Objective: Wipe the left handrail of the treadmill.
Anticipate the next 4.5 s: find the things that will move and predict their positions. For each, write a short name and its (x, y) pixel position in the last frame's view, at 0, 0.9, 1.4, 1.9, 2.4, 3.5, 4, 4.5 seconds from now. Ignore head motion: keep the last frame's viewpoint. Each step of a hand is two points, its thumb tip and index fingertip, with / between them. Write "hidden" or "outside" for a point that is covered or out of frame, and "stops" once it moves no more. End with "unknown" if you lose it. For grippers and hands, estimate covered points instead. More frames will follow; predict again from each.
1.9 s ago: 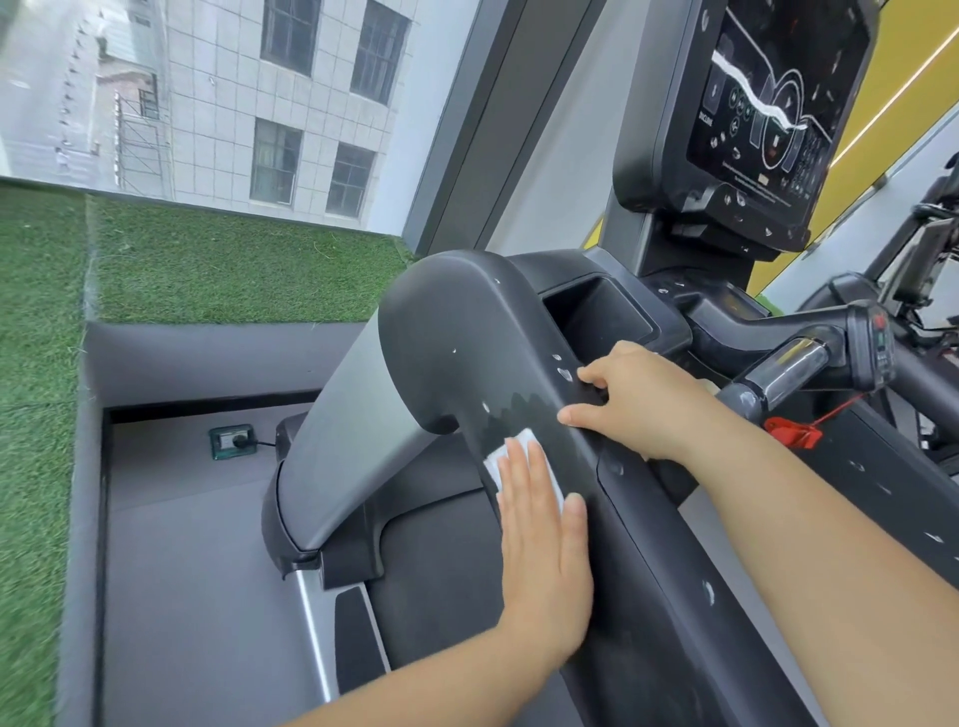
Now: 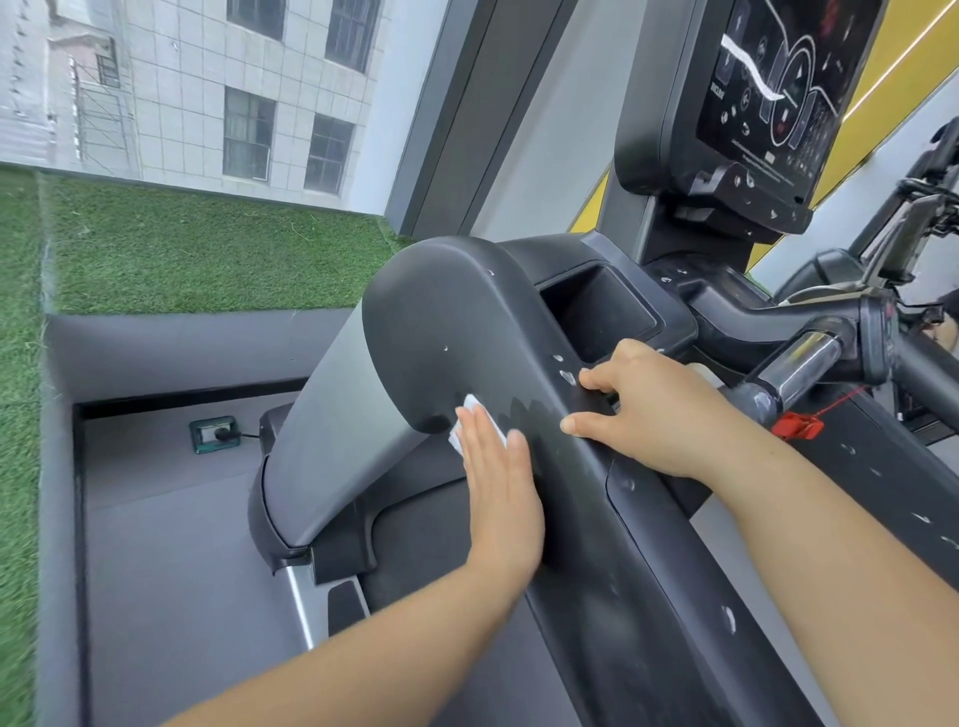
white cleaning wipe: (469, 424) (511, 430) (510, 399) (494, 376) (461, 396) (441, 382) (436, 367) (431, 355)
left hand: (500, 431)/(466, 400) (582, 481)/(525, 409) (578, 442)/(530, 375) (546, 389)/(505, 346) (493, 390)/(459, 363) (464, 368)/(440, 359) unknown
right hand: (552, 416)/(568, 369) (551, 416)/(570, 366) (559, 406)/(569, 365) (537, 355)/(546, 306) (520, 358)/(535, 319) stops

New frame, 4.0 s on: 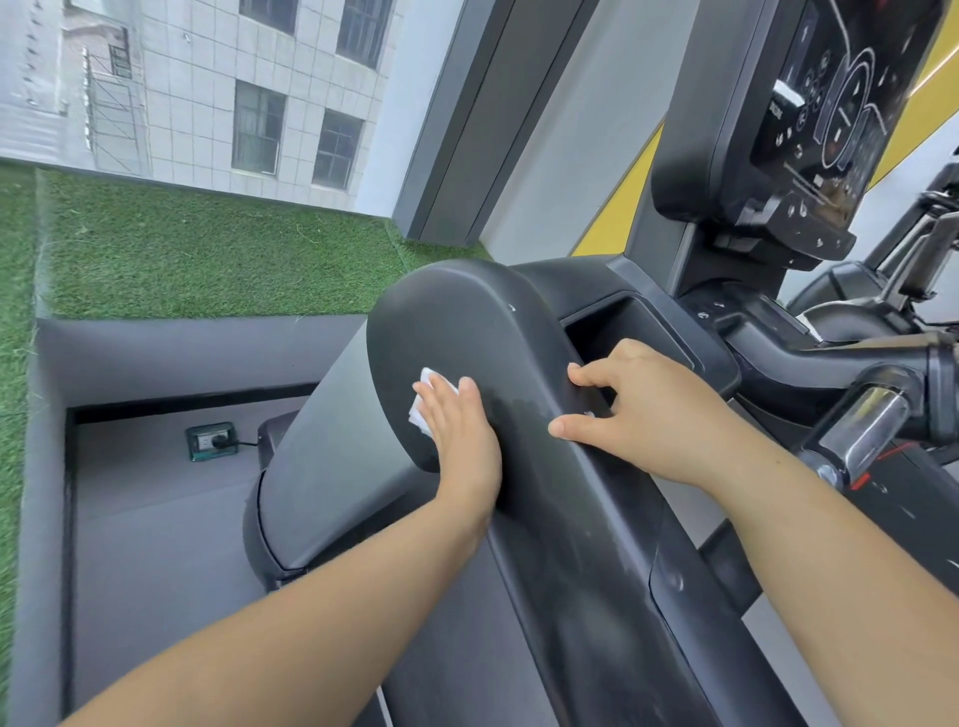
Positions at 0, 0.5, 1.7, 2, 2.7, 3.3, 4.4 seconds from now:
white cleaning wipe: (447, 410) (441, 392) (497, 359) (499, 385) (500, 411) (465, 380) (422, 406)
right hand: (542, 419)/(558, 360) (543, 417)/(558, 358) (569, 375)/(575, 417) (567, 375)/(565, 405) (562, 374)/(560, 409) (510, 363)/(536, 293) (503, 370)/(530, 300)

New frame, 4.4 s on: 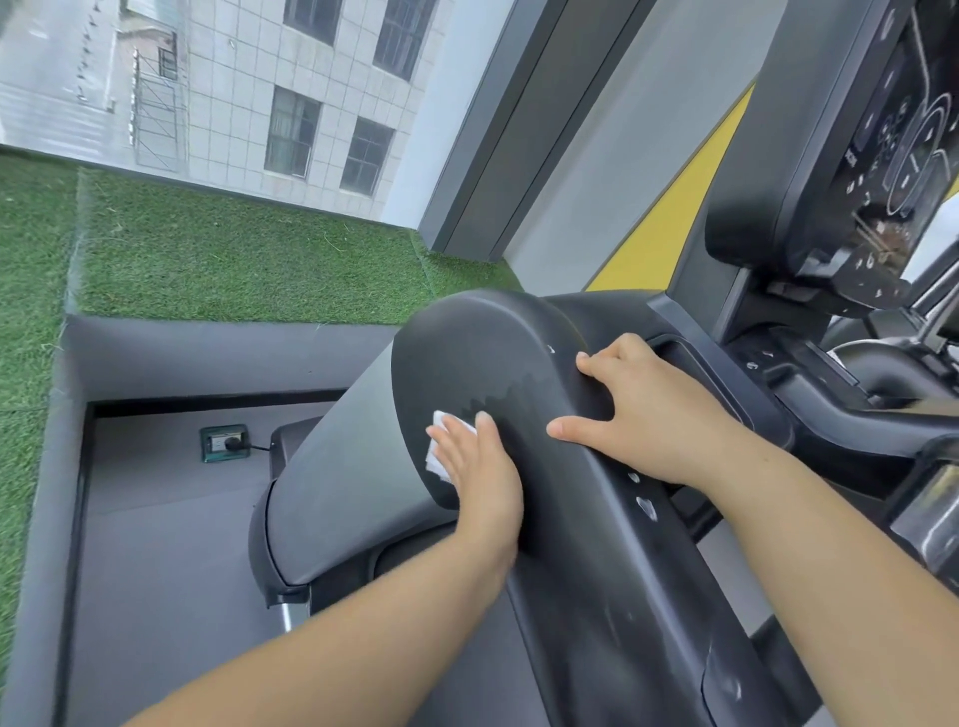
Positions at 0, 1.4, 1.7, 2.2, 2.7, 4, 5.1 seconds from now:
white cleaning wipe: (447, 444) (483, 360) (480, 339) (498, 321) (530, 309) (583, 386) (562, 344)
left hand: (474, 416)/(437, 402) (538, 380)/(506, 326) (534, 355)/(503, 311) (538, 359)/(526, 302) (544, 345)/(558, 321) (588, 445)/(611, 410) (581, 395)/(594, 372)
right hand: (540, 419)/(570, 342) (541, 418)/(570, 342) (542, 420)/(568, 343) (546, 417)/(570, 339) (554, 404)/(578, 342) (596, 512)/(675, 489) (600, 512)/(682, 486)

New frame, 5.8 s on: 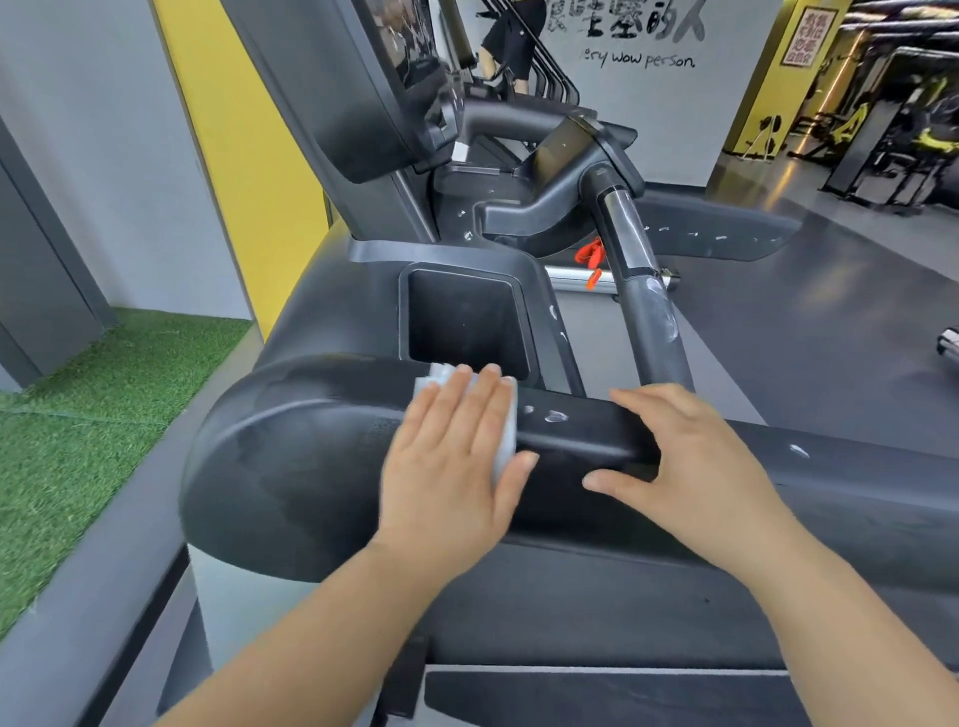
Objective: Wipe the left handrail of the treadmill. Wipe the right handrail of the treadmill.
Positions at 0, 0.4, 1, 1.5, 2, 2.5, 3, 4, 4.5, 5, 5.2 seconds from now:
white cleaning wipe: (466, 397) (513, 405) (502, 405) (566, 416) (556, 414) (604, 428) (712, 574) (623, 490) (722, 488) (737, 454) (653, 423)
left hand: (523, 432)/(492, 385) (572, 446)/(533, 394) (578, 437)/(531, 390) (646, 464)/(590, 406) (632, 454)/(574, 399) (646, 479)/(643, 421) (695, 537)/(737, 520) (496, 405)/(516, 395) (509, 421)/(523, 408) (598, 419)/(607, 417) (609, 425)/(615, 425)
right hand: (576, 472)/(598, 376) (582, 477)/(595, 376) (588, 470)/(593, 371) (627, 477)/(633, 365) (633, 484)/(636, 375) (680, 457)/(642, 382) (731, 451)/(720, 394) (635, 500)/(621, 476) (740, 497)/(721, 467) (758, 447)/(734, 412) (666, 441)/(648, 412)

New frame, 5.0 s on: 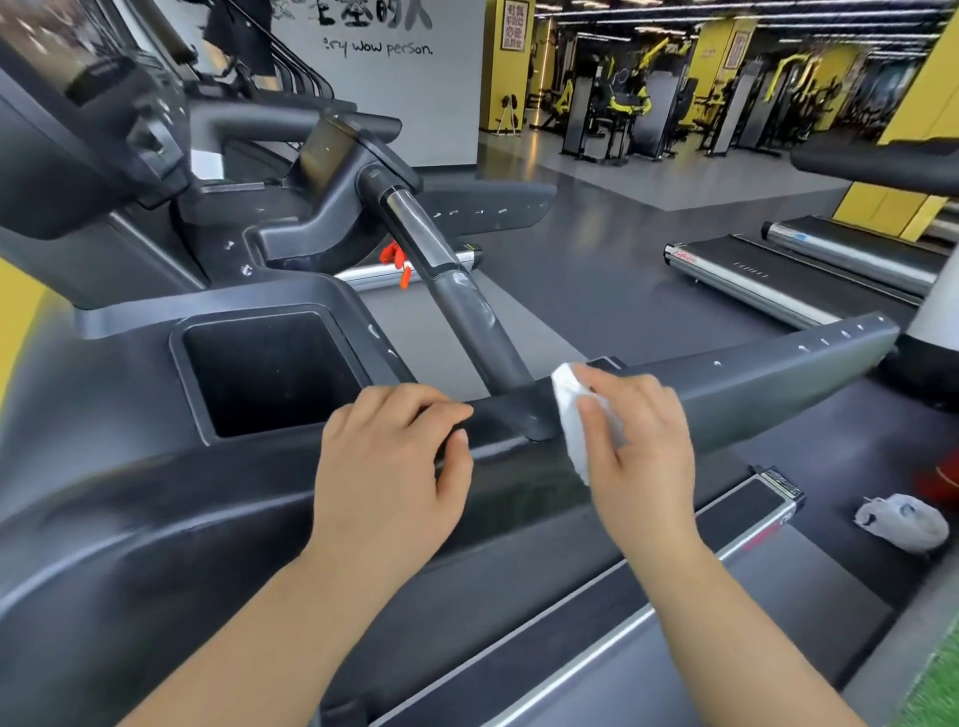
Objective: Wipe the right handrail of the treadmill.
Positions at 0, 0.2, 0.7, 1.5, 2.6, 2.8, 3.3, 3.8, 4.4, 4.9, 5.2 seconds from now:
white cleaning wipe: (574, 412) (501, 409) (531, 385) (578, 379) (534, 403) (578, 393) (585, 373) (616, 383) (602, 388) (576, 393) (626, 368)
left hand: (452, 429)/(460, 420) (464, 430)/(470, 423) (461, 405)/(477, 414) (460, 406)/(476, 414) (502, 397)/(514, 394) (519, 400)/(530, 411) (525, 381)/(530, 399) (550, 381)/(545, 401) (540, 381)/(539, 387) (547, 373)/(544, 383) (542, 378)/(544, 380)
right hand: (587, 401)/(560, 376) (517, 421)/(494, 399) (544, 388)/(519, 375) (618, 405)/(577, 382) (563, 410)/(537, 390) (610, 403)/(580, 387) (615, 374)/(593, 378) (641, 388)/(612, 377) (622, 389)/(596, 374) (585, 375)/(562, 372) (661, 382)/(632, 375)

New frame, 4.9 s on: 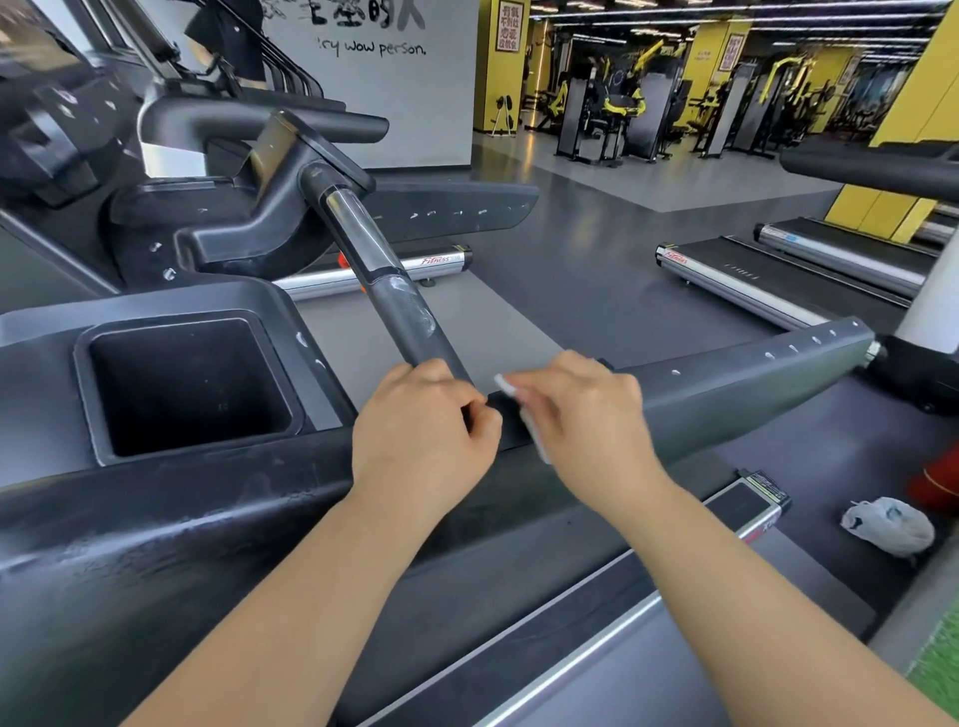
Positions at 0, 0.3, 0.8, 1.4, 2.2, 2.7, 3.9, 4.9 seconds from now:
white cleaning wipe: (518, 405) (580, 376) (574, 393) (554, 420) (583, 389) (578, 374) (680, 381) (661, 377)
left hand: (481, 384)/(486, 394) (478, 389)/(485, 390) (476, 391)/(486, 391) (475, 393)/(483, 394) (525, 392)/(521, 420) (531, 384)/(527, 408) (545, 373)/(549, 370) (578, 370)/(573, 369)
right hand: (527, 386)/(505, 382) (616, 391)/(585, 384) (602, 395)/(576, 384) (570, 407)/(551, 395) (609, 396)/(586, 391) (603, 367)/(584, 380) (686, 381)/(673, 366) (684, 385)/(662, 373)

